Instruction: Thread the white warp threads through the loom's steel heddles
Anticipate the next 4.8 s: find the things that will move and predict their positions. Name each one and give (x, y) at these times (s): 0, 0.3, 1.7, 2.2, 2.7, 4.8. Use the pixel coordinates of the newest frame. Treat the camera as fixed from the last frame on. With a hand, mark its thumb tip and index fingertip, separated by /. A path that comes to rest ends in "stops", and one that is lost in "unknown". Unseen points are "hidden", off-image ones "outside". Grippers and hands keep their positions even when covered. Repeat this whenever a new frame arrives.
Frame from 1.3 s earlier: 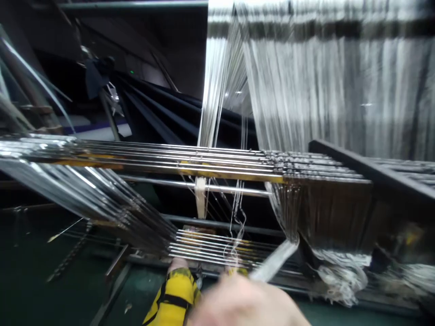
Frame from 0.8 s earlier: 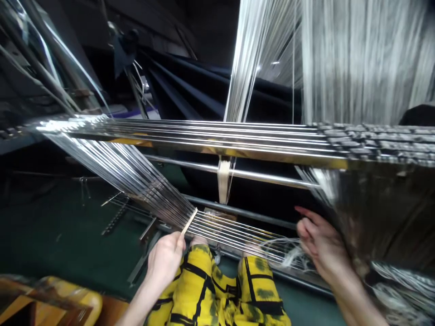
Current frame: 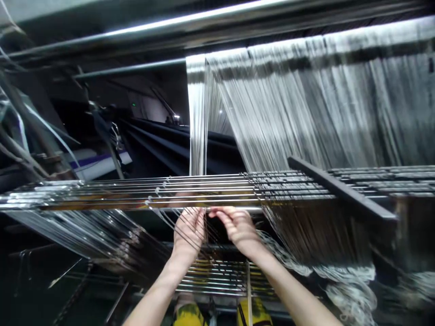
bunch of white warp threads: (275, 248) (281, 256) (282, 255) (289, 256) (283, 251) (279, 264)
left hand: (205, 216)/(210, 213) (200, 211)/(206, 212) (202, 216)/(204, 206) (224, 238)/(222, 239) unknown
right hand: (220, 211)/(213, 214) (220, 205)/(226, 227) (219, 205)/(215, 214) (233, 219)/(225, 217) (228, 235)/(219, 235) (225, 233)/(216, 233)

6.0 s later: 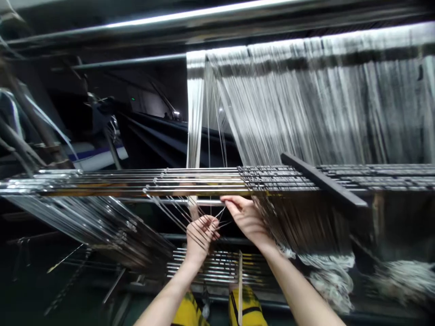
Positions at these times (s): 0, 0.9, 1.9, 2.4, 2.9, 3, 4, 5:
bunch of white warp threads: (280, 246) (269, 249) (268, 248) (253, 282) (269, 276) (269, 277) (272, 283) (278, 280)
small bunch of steel heddles: (182, 217) (185, 222) (207, 216) (207, 216) (207, 216) (207, 216) (220, 214) (217, 214)
left hand: (218, 222)/(217, 223) (209, 253)/(208, 256) (213, 277)/(220, 287) (232, 279)/(236, 294) (220, 261)/(224, 279) (222, 259)/(226, 271) (243, 260)/(243, 255) (182, 254)/(183, 258)
right hand: (229, 205)/(220, 203) (215, 245)/(211, 245) (216, 260)/(212, 259) (274, 282)/(255, 294) (300, 289)/(281, 291) (300, 288)/(278, 289) (307, 292)/(288, 281) (299, 272)/(283, 261)

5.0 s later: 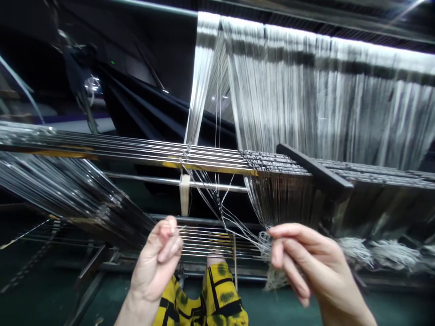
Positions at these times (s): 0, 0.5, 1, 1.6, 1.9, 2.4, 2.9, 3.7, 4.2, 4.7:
flat wooden stick: (235, 263) (243, 259) (219, 248) (192, 237) (215, 247) stops
bunch of white warp threads: (266, 246) (247, 243) (235, 241) (238, 250) (256, 229) (253, 224) (256, 223) (252, 220) (261, 227) (251, 220)
small bunch of steel heddles: (207, 195) (207, 195) (216, 195) hidden hidden hidden hidden hidden hidden hidden
small bunch of steel heddles: hidden hidden hidden (141, 194) (158, 197) (165, 198) (168, 198) (164, 196) (165, 195) hidden
left hand: (177, 227)/(176, 231) (250, 266)/(245, 286) unknown

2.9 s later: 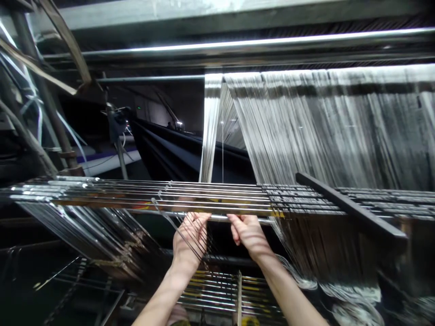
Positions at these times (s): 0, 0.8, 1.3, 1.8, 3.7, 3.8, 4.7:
bunch of white warp threads: (289, 270) (284, 265) (297, 275) (282, 264) (252, 277) (259, 279) (281, 265)
left hand: (202, 219)/(210, 214) (200, 219)/(204, 214) (223, 239)/(222, 241) unknown
right hand: (222, 211)/(225, 225) (215, 213)/(214, 224) (234, 224)/(227, 222) (223, 241)/(215, 240) (242, 249)/(235, 270) (235, 237)/(229, 257) (215, 214)/(211, 217)

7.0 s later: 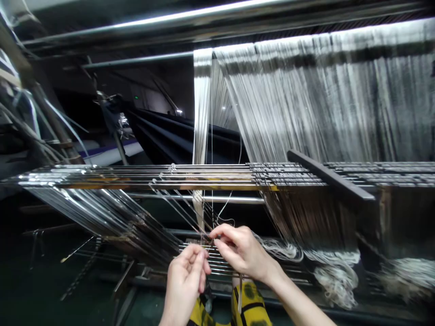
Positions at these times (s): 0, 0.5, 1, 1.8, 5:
left hand: (205, 248)/(208, 258) (197, 253)/(202, 246) (206, 254)/(210, 258) (210, 254)/(215, 258) (197, 196)/(201, 199)
right hand: (218, 243)/(211, 242) (221, 232)/(213, 233) (218, 237)/(212, 236) (227, 245)/(217, 239) unknown

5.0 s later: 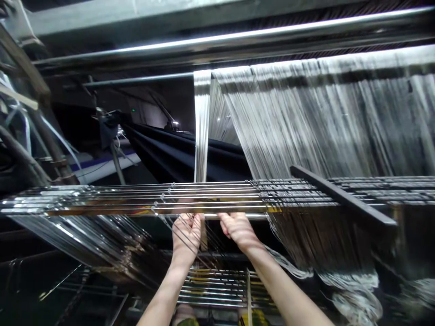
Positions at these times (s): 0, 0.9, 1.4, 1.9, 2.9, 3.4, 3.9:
bunch of white warp threads: hidden (294, 270) (292, 270) (282, 262) (289, 264) (289, 268) (300, 281)
left hand: (199, 214)/(204, 218) (214, 228)/(211, 212) (216, 246)/(210, 238) (216, 253)/(209, 246) (211, 252)/(213, 256) (214, 260)/(214, 257) (213, 262)/(219, 271)

